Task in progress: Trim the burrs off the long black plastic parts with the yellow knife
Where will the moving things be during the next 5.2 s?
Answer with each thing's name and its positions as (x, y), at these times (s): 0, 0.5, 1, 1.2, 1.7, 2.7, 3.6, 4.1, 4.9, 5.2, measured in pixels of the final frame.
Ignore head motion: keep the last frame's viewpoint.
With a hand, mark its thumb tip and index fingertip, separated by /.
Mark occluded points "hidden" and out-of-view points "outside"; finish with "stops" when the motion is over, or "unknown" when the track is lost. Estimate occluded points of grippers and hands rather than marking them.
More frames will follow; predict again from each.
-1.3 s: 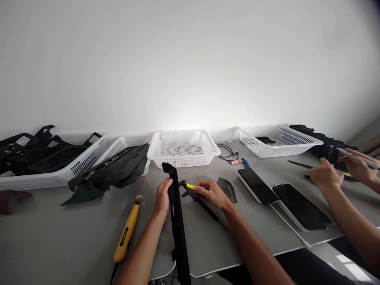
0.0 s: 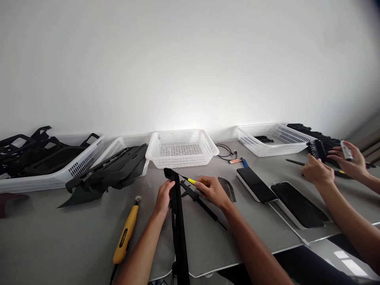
long black plastic part: (178, 226) (178, 227) (180, 232) (181, 234) (181, 234) (181, 234) (180, 234) (180, 235) (181, 231) (181, 230)
left hand: (175, 181)/(178, 183) (175, 179)/(178, 181) (176, 183)/(175, 188) (176, 185)/(175, 189) (177, 185)/(177, 189) (179, 185)/(180, 188) (183, 184)/(184, 184) (183, 183)/(185, 186) (182, 183)/(182, 190) (187, 186)/(184, 185)
right hand: (194, 182)/(195, 189) (192, 186)/(195, 194) (193, 184)/(195, 193) (194, 183)/(198, 193) (198, 179)/(203, 192) (198, 179)/(203, 190) (196, 183)/(196, 186) (196, 181)/(195, 180) (196, 182)/(196, 187) (198, 178)/(196, 182)

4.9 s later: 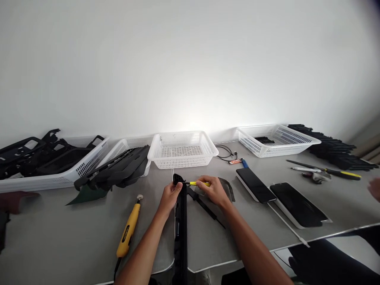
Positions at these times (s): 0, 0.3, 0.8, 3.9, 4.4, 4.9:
long black plastic part: (181, 229) (181, 228) (179, 228) (178, 221) (178, 220) (179, 224)
right hand: (196, 182)/(196, 187) (197, 178)/(196, 182) (193, 185)/(193, 185) (336, 232)/(318, 233) unknown

